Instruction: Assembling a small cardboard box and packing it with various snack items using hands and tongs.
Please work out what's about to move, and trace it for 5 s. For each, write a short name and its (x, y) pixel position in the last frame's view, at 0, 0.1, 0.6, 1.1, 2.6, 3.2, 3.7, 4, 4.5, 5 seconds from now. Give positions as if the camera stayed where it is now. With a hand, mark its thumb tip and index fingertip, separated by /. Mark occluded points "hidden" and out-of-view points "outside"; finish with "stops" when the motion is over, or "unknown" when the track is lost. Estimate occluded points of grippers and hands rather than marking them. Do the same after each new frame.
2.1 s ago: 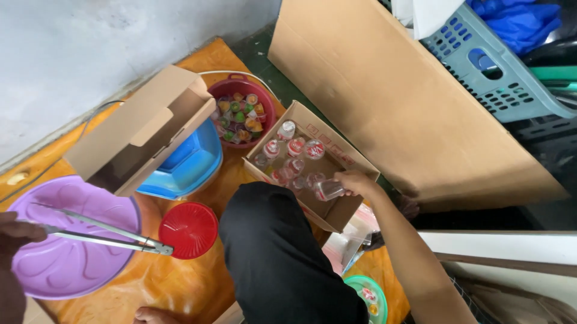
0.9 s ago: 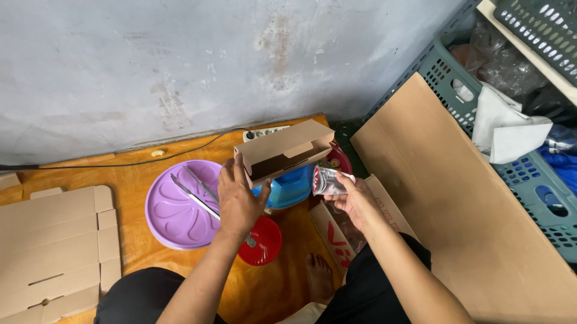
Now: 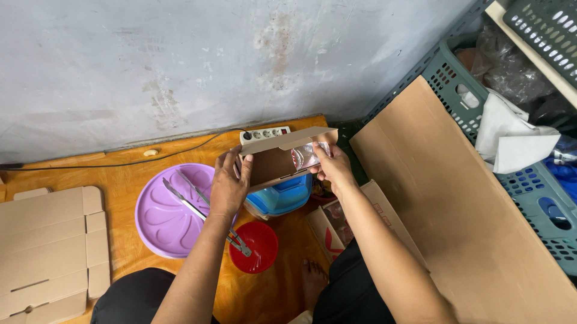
sealed Vit water cup: (309, 156) (303, 158) (301, 164) (296, 162) (309, 164) stops
left hand: (250, 156)/(241, 147) (249, 156)/(240, 146) (246, 153)/(239, 145) (247, 153)/(239, 144) (155, 200)/(151, 197) (162, 212)/(164, 208) (141, 239)/(142, 234) (150, 239)/(149, 231) (154, 238)/(152, 232) (183, 217)/(183, 214)
right hand: (313, 143)/(318, 149) (308, 145)/(313, 150) (307, 150)/(319, 160) (295, 164)/(294, 149) (335, 175)/(329, 172) (322, 170)/(325, 159) (315, 167)/(315, 163) (323, 160)/(319, 159) (312, 164)/(313, 162) (318, 163)/(317, 163)

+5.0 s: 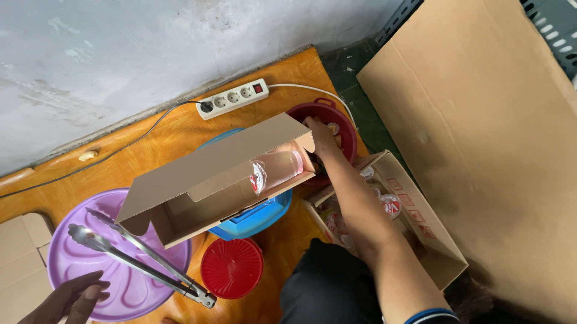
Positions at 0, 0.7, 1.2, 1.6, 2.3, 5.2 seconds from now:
handful of mini jelly cups: hidden hidden hidden hidden (306, 166) (269, 138)
left hand: (97, 287)/(104, 274) (93, 288)/(102, 273) (102, 288)/(105, 274) (101, 293)/(105, 275) (162, 230)/(134, 187) unknown
right hand: (305, 134)/(305, 133) (299, 139)/(311, 123) (299, 139)/(303, 138) (312, 129)/(311, 132) (290, 176)/(299, 171) (395, 243)/(395, 241)

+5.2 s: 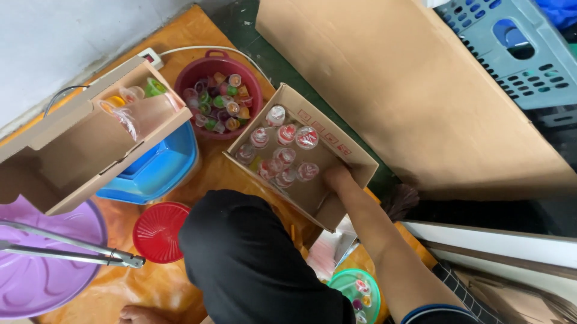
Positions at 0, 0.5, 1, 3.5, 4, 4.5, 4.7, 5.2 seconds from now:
small clear plastic bag: hidden hidden hidden hidden hidden (375, 218) (381, 190) outside
right hand: (328, 176)/(330, 175) (326, 178)/(327, 180) (325, 184)/(327, 184) (390, 209)/(395, 211) (366, 230)/(370, 234) (388, 218)/(392, 218) (405, 185)/(409, 180) (9, 318)/outside

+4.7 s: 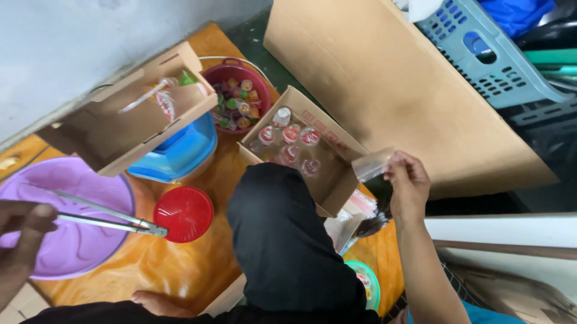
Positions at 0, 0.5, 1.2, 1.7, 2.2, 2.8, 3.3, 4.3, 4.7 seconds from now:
small clear plastic bag: (372, 165) (127, 229) (61, 247) (34, 235) outside outside outside outside outside
metal tongs: (99, 216) (99, 216) (99, 216) (99, 216) (95, 206) (100, 185) (100, 176) (107, 142) (76, 157)
round purple lid: (65, 218) (65, 218) (65, 218) (65, 218) (65, 218) (65, 218) (65, 218) (68, 204) (62, 232)
left hand: (89, 241)/(68, 238) (142, 237)/(120, 219) (56, 248)/(54, 238) (35, 253)/(19, 247) outside outside outside outside outside
right hand: (392, 159)/(396, 156) (104, 201)/(99, 179) (38, 227)/(38, 211) (66, 229)/(28, 216) (94, 253)/(94, 210) (103, 221)/(123, 201) (105, 221)/(129, 207) (103, 212)/(123, 203) (84, 234)/(104, 225)

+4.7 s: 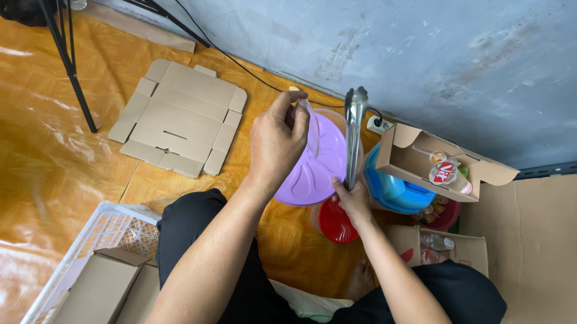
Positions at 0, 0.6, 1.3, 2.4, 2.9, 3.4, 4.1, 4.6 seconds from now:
small clear plastic bag: (309, 127) (290, 109) (293, 116) (335, 102) (307, 105) (327, 118) (334, 113) (336, 111)
metal tongs: (353, 138) (289, 183) (369, 169) (357, 153) (368, 177) (351, 173) (333, 163) (327, 155)
round purple lid: (309, 160) (303, 225) (292, 238) stops
left hand: (301, 108)/(307, 100) (264, 92)/(273, 83) (280, 92)/(283, 82) (336, 127)/(338, 120) (291, 94)/(289, 91) (311, 108)/(309, 109) (317, 101)/(315, 101) (320, 99)/(317, 100)
right hand: (333, 180)/(338, 186) (302, 213)/(309, 206) (394, 213)/(396, 199) (372, 190)/(370, 187) (389, 207)/(392, 195) (361, 186)/(371, 184) (345, 169)/(359, 175) (345, 164)/(351, 167)

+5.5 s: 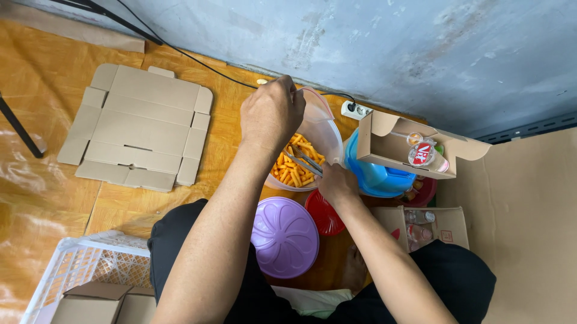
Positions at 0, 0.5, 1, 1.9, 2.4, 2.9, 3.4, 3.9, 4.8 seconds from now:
small clear plastic bag: (315, 106) (311, 111) (300, 119) (301, 136) (300, 115) (302, 107) (306, 111) (308, 116) (293, 110)
metal tongs: (307, 163) (311, 163) (334, 172) (345, 162) (361, 157) (326, 172) (310, 167) (304, 162) (341, 171)
portion of orange snack sticks: hidden hidden hidden (307, 119) (297, 128) (302, 121) hidden hidden hidden
left hand: (298, 94)/(292, 97) (296, 95)/(289, 100) (284, 101)/(277, 106) (287, 114)/(286, 118) (276, 97)/(275, 101) (286, 94)/(281, 100) (291, 94)/(286, 101) (293, 97)/(290, 104) (278, 96)/(272, 101)
right hand: (315, 175)/(324, 166) (324, 177)/(328, 170) (354, 198)/(357, 188) (363, 207)/(372, 185) (377, 207)/(387, 186) (340, 190)/(345, 185) (322, 178)/(328, 167) (315, 173)/(320, 170) (364, 193)/(363, 182)

